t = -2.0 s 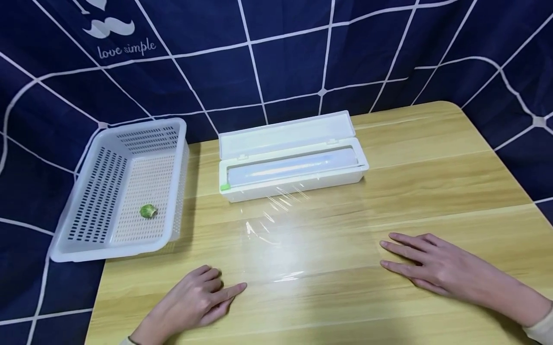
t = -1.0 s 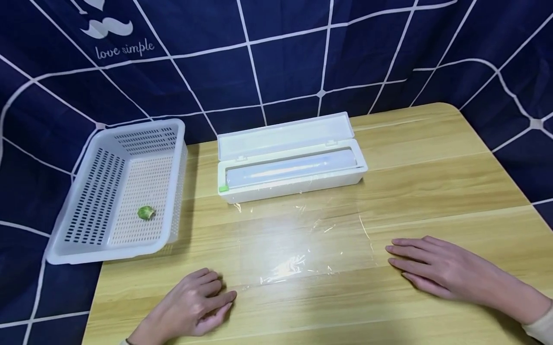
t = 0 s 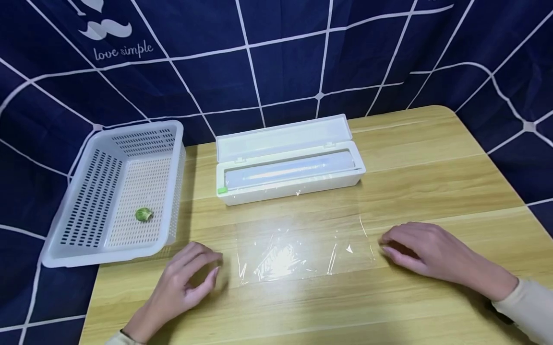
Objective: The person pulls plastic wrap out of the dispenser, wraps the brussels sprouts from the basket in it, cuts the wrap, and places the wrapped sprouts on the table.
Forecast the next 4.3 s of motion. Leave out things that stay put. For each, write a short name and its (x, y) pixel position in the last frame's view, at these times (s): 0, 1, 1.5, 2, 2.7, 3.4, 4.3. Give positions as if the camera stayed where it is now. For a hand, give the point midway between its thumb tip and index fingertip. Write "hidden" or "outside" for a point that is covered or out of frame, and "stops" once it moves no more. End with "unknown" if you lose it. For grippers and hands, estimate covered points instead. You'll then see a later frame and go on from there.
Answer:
left hand: (226, 266) (200, 235) (172, 214) (160, 207) (143, 198) (134, 195) (139, 197)
right hand: (396, 250) (386, 209) (379, 192) (376, 178) (370, 171) stops

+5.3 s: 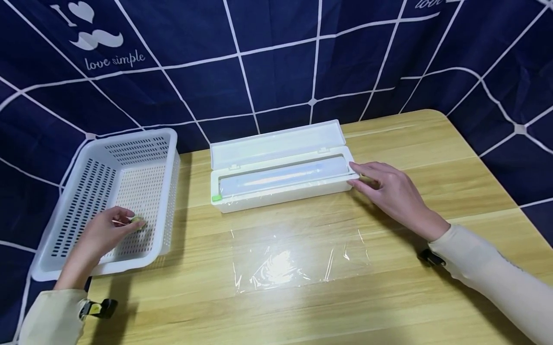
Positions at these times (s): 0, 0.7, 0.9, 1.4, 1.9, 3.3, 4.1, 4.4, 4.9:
green brussels sprout: (138, 221) (140, 223) (139, 221) (129, 212) (114, 199) (151, 190) (189, 196) (204, 204) (241, 216)
left hand: (141, 222) (142, 227) (142, 226) (134, 215) (119, 199) (153, 193) (190, 202) (208, 208) (246, 220)

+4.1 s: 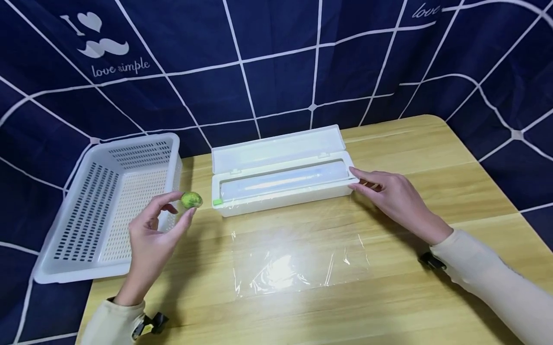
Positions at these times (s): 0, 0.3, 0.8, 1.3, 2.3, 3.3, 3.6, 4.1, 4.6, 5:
green brussels sprout: (191, 199) (206, 207) (242, 219) (261, 227) (292, 245) (302, 254) stops
left hand: (192, 205) (209, 212) (247, 223) (267, 231) (301, 249) (310, 258) (308, 256) (304, 255) (297, 259) (289, 265)

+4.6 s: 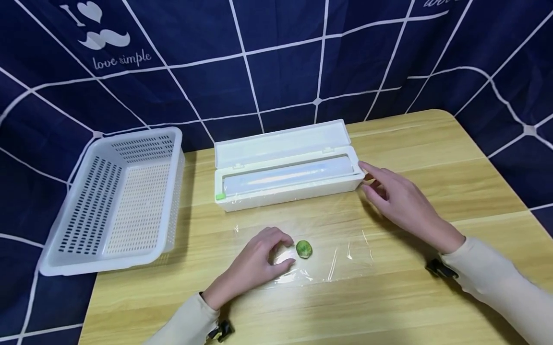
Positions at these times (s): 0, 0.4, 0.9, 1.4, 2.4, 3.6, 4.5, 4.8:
clear plastic wrap sheet: (308, 240) (308, 240) (308, 240) (308, 240) (308, 240) (301, 240) (298, 233) (300, 232)
left hand: (300, 256) (292, 262) (281, 272) (271, 280) (256, 292) (253, 285) (247, 269) (247, 265)
right hand: (370, 176) (375, 183) (379, 203) (369, 243) (378, 276) (378, 262) (375, 246) (374, 242)

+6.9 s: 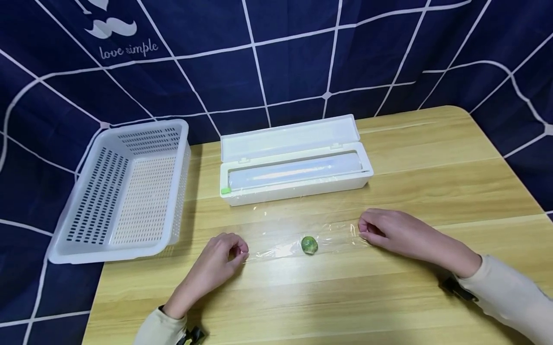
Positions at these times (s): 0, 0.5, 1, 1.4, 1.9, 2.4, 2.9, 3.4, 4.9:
clear plastic wrap sheet: (304, 233) (302, 233) (301, 232) (301, 232) (300, 232) (297, 231) (291, 231) (285, 232) (273, 235)
left hand: (252, 257) (248, 245) (230, 209) (229, 193) (236, 185) (239, 183) stops
right hand: (373, 234) (372, 229) (370, 220) (367, 219) (364, 220) (352, 215) (335, 210) (315, 208) (289, 214)

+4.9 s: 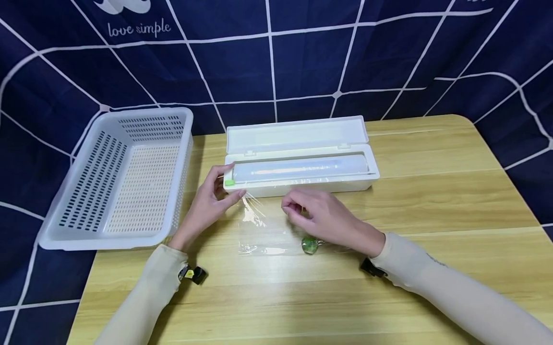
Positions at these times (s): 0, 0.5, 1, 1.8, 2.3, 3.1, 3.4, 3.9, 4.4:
right hand: (295, 212) (294, 213) (288, 205) (273, 196) (262, 194) (248, 190) (243, 189) stops

